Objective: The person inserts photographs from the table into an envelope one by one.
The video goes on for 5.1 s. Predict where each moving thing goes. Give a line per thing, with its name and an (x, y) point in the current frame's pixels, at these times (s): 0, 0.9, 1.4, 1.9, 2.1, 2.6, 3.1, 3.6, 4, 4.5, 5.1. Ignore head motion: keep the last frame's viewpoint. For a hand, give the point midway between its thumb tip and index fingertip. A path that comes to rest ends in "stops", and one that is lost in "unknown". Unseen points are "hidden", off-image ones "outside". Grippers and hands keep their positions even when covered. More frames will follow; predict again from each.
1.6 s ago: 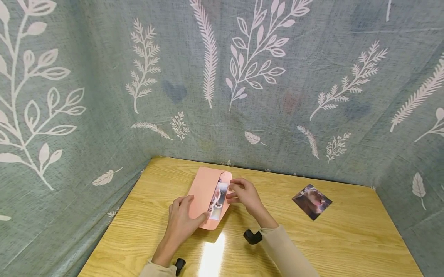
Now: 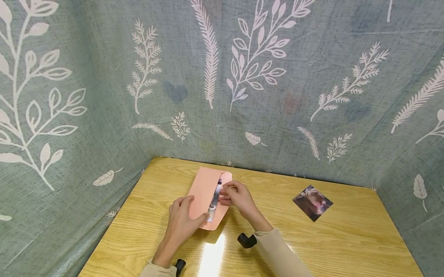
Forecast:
right hand: (218, 188) (216, 189) (230, 186) (257, 185) (268, 184) (297, 186) (319, 194) (324, 202) (324, 204) (326, 204) (326, 200)

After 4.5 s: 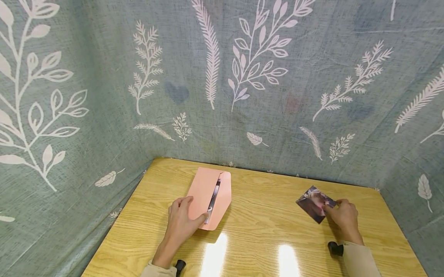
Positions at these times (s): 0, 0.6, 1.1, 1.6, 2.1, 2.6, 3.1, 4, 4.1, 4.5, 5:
light-colored photograph: (213, 202) (213, 201) (214, 201) (214, 201) (214, 201) (215, 200) (214, 201) (209, 217) stops
dark photograph: (316, 204) (312, 204) (307, 199) (291, 198) (271, 194) (249, 191) (236, 193) (226, 196) (225, 197) (223, 198) (221, 198)
right hand: (328, 205) (328, 200) (323, 193) (305, 189) (284, 184) (262, 181) (250, 181) (238, 183) (237, 184) (232, 184) (228, 182)

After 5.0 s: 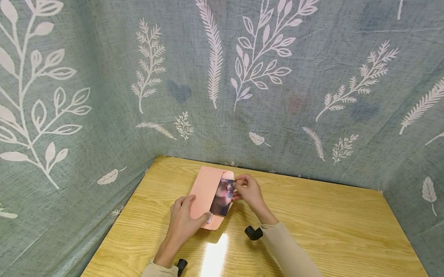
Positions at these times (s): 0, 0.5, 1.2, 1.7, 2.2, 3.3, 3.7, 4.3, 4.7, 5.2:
dark photograph: (223, 198) (221, 198) (221, 199) (221, 200) (220, 199) (217, 199) stops
right hand: (229, 182) (226, 183) (228, 182) (230, 184) (227, 184) (220, 184) (220, 184) (237, 189) (246, 194) (259, 200)

